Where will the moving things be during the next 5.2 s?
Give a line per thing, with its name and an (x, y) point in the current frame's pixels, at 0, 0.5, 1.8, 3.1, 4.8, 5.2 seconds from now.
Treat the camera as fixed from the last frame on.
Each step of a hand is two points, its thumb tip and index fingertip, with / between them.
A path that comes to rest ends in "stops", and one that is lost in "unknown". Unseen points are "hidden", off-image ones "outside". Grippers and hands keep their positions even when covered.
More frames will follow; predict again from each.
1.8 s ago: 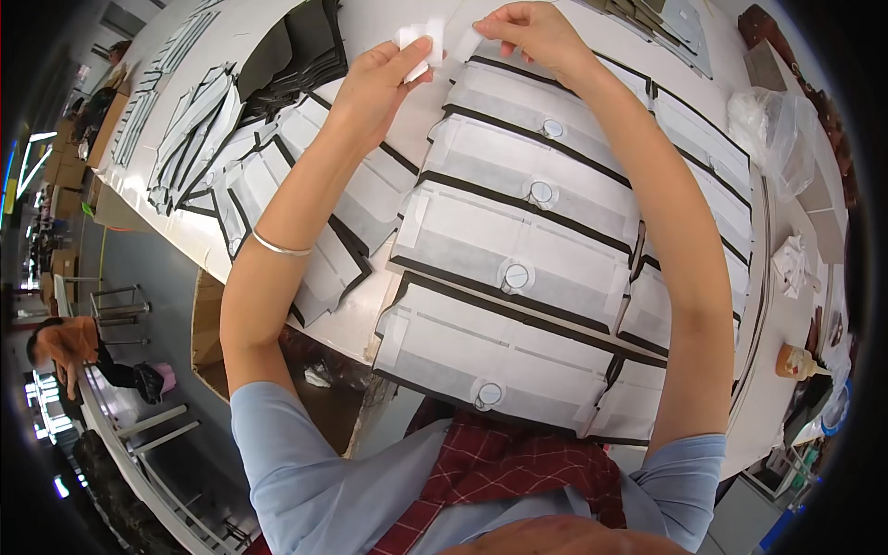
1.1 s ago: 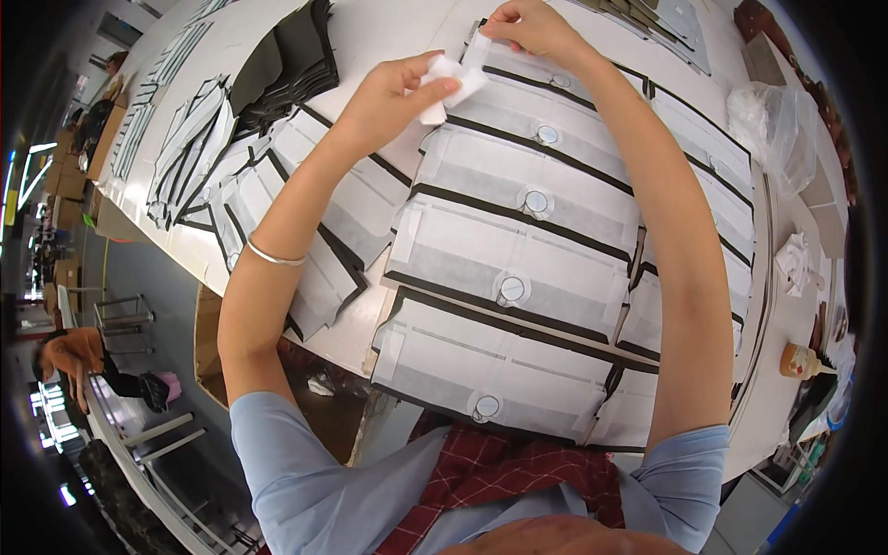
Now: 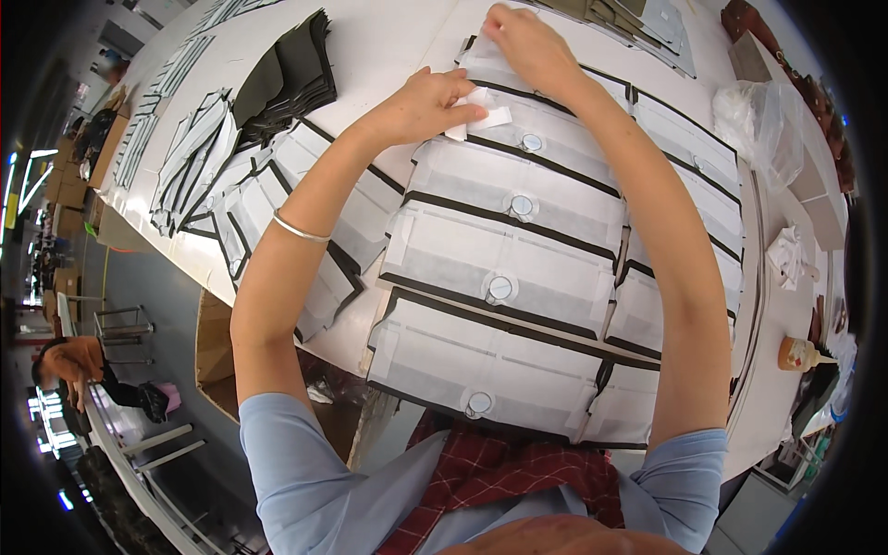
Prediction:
bunch of white tape strips: (480, 111) (483, 96) (359, 49) (610, 431) (661, 367) (662, 361)
white tape strip: hidden hidden (722, 439) (682, 399) (687, 411) (687, 411)
left hand: (483, 114)/(447, 117) (485, 99)/(467, 100) (363, 44)/(360, 64) (612, 437)/(610, 428) (667, 363)/(659, 380) (666, 354)/(662, 368)
right hand: (485, 32)/(496, 32) (498, 37)/(505, 37) (730, 432)/(737, 430) (674, 379)/(681, 376) (679, 395)/(706, 370) (688, 394)/(695, 384)

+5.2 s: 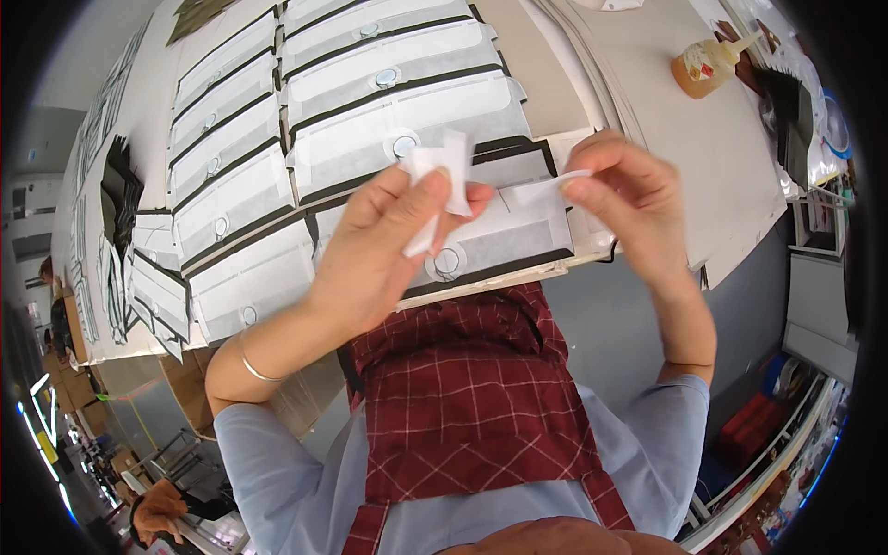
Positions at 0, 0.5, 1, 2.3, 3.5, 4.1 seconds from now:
bunch of white tape strips: (438, 178) (482, 202) (510, 208) (473, 127) (494, 136) (484, 84)
white tape strip: (544, 187) (517, 115) (519, 120) stops
left hand: (422, 165)/(461, 188) (478, 216)/(473, 204) (508, 230)/(499, 212) (479, 137)/(466, 131) (504, 148)/(481, 141) (491, 88)/(482, 91)
right hand: (561, 199)/(566, 180) (523, 110)/(536, 95) (522, 113)/(536, 102) (502, 57)/(520, 58) (499, 66)/(516, 61) (519, 2)/(519, 27)

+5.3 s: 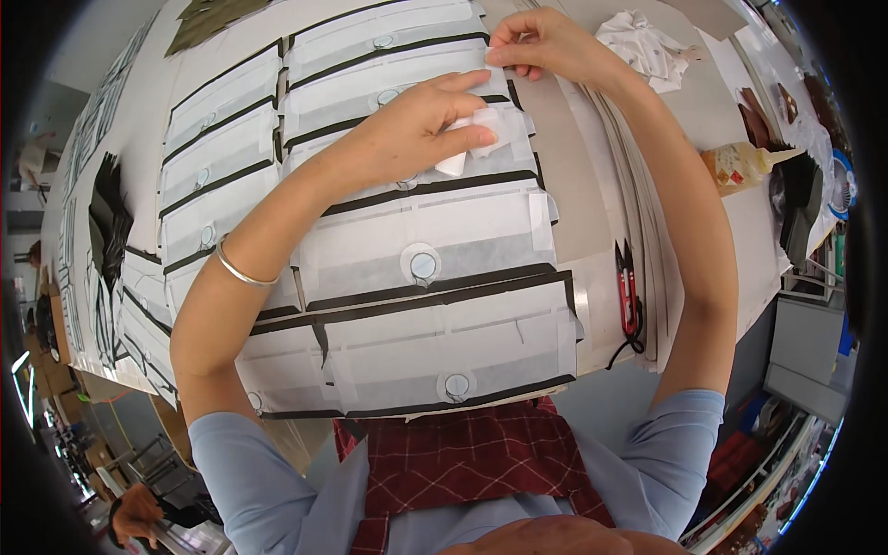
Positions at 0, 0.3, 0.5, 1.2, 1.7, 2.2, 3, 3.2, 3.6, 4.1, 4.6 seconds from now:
bunch of white tape strips: (475, 139) (479, 140) (478, 141) (462, 74) (458, 78) (475, 73) (470, 71) (471, 69) (577, 113) hidden hidden
white tape strip: hidden hidden hidden (482, 59) (479, 26) (475, 22) (475, 12) (477, 19) hidden hidden hidden
left hand: (488, 138)/(474, 138) (496, 142)/(481, 137) (494, 144)/(479, 137) (478, 77)/(461, 64) (473, 74)/(456, 81) (500, 78)/(482, 85) (492, 75)/(477, 83) (488, 76)/(477, 84) (596, 121)/(579, 123) (641, 193)/(664, 158) (649, 231)/(628, 203)
right hand: (489, 56)/(496, 59) (486, 56)/(494, 60) (487, 59)/(497, 60) (486, 58)/(490, 68) (480, 17)/(490, 22) (473, 11)/(481, 16) (489, 2)/outside (524, 39)/(485, 26) (590, 12)/outside (704, 108)/(694, 120) (539, 11)/outside

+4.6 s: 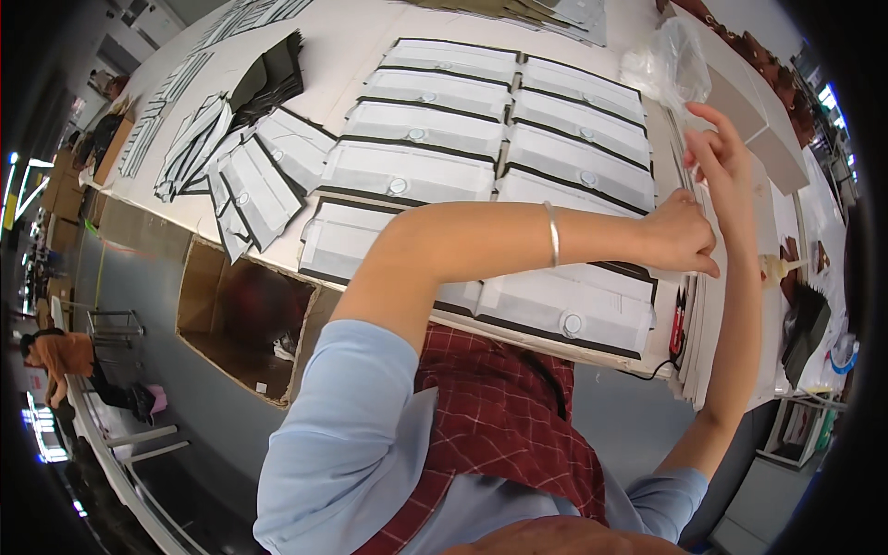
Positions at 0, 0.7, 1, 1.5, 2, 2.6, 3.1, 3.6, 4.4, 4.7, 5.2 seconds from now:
white black-edged fabric panel: (451, 60) (457, 60) (468, 58) (448, 69) (443, 65) (438, 80) (436, 82) (435, 83) (437, 85) (440, 82) (507, 57)
white black-edged fabric panel: (436, 92) (436, 92) (443, 87) (445, 96) (446, 101) (442, 118) (441, 119) (439, 120) (435, 122) (435, 120) (474, 80)
white black-edged fabric panel: (422, 125) (422, 125) (422, 125) (422, 125) (415, 121) (414, 128) (406, 125) (404, 122) (407, 119) (406, 113) (415, 79)
left hand: (698, 278)/(690, 260) (368, 88)/(363, 94) (389, 90)/(377, 99) (385, 85)/(375, 97) (379, 123)/(361, 123) (375, 125)/(362, 120) (371, 124)/(359, 104) (378, 120)/(362, 84) (382, 110)/(383, 61) (385, 100)/(378, 50) (374, 142)/(375, 118)
right hand: (690, 137)/(687, 114) (472, 66)/(483, 41) (479, 62)/(484, 42) (459, 73)/(453, 61) (464, 68)/(461, 56) (456, 93)/(445, 77) (455, 101)/(442, 79) (455, 101)/(443, 81) (455, 101)/(442, 80) (456, 99)/(444, 79) (497, 72)/(511, 57)

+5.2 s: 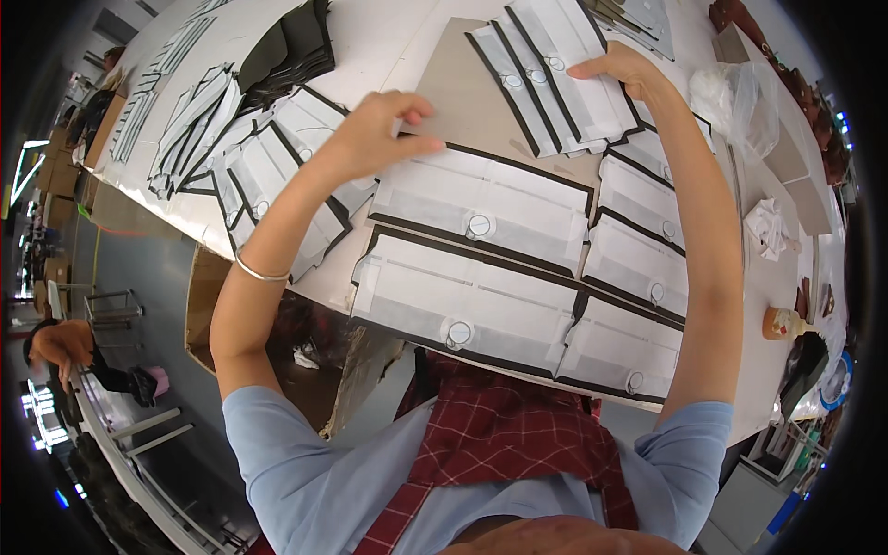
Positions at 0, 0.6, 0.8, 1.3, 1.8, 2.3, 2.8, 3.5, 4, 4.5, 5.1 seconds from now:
white black-edged fabric panel: (581, 58) (537, 63) (524, 65) (521, 71) (499, 65) (466, 128) (579, 27) (509, 79) (495, 76) stops
white black-edged fabric panel: (538, 76) (481, 78) (473, 82) (482, 98) (431, 287) (256, 425) (266, 95) (321, 107) (539, 45) (539, 85) (541, 80)
white black-edged fabric panel: (508, 86) (459, 72) (451, 69) (460, 69) stops
white black-edged fabric panel: (481, 203) (464, 242) (434, 255) (444, 267) (462, 239) stops
white black-edged fabric panel: (697, 130) (697, 130) (697, 130) (697, 130) (697, 130) (697, 130) (697, 130) (697, 130) (697, 130) (697, 130) (666, 113)
left hand: (428, 148)/(429, 116) (381, 229)/(364, 218) (349, 244)/(329, 234) (352, 244)/(331, 233) (392, 75)/(419, 78) (383, 75)/(420, 89) (200, 104)/(212, 101) (235, 88)/(262, 70) (446, 62)/(448, 55) (501, 156)/(493, 113) (498, 172)/(502, 124)
right hand: (571, 75)/(579, 56) (523, 69)/(524, 54) (518, 71)/(527, 58) (539, 75)/(558, 47) (550, 75)/(560, 35) (497, 107)/(507, 94) (599, 23)/(597, 19) (529, 66)/(555, 43) (561, 35)/(558, 33) (549, 69)/(572, 52) (657, 111)/(660, 86)

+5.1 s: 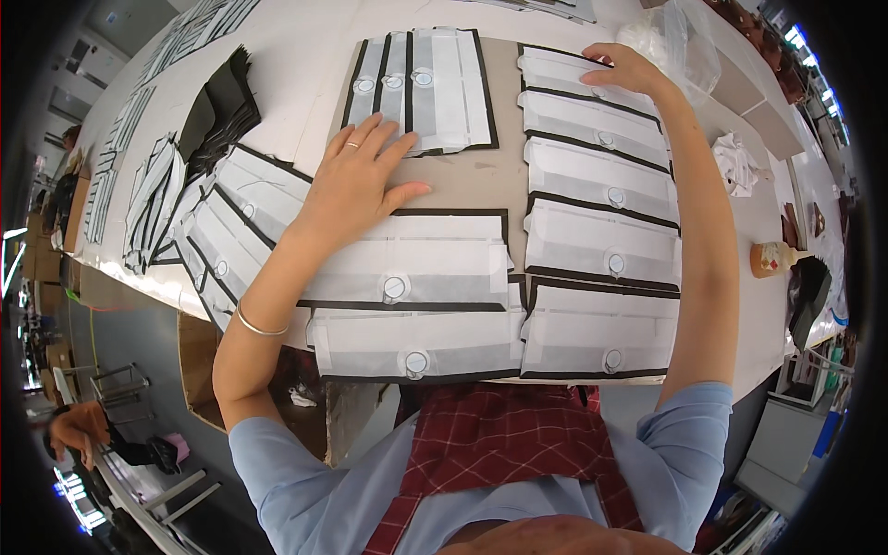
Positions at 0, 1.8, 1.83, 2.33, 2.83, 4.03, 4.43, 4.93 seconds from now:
white black-edged fabric panel: (586, 78) (468, 82) stops
white black-edged fabric panel: (594, 125) (594, 125) (594, 125) (589, 125) (598, 129) (510, 88) stops
white black-edged fabric panel: (602, 176) (602, 176) (602, 176) (602, 176) (602, 176) (616, 184) (655, 95) (549, 91)
left hand: (422, 185)/(417, 138) (442, 194)/(422, 141) (441, 191)/(421, 140) (480, 192)/(465, 134) (487, 200)/(472, 137) (495, 169)/(480, 127) (499, 183)/(499, 132) (516, 180)/(512, 125)
right hand: (587, 79)/(585, 52) (491, 61)/(507, 34) (487, 65)/(504, 36) (579, 117)/(582, 92) (603, 124)/(606, 99) (608, 157)/(617, 138) (643, 68)/(646, 56) (543, 73)/(559, 56)

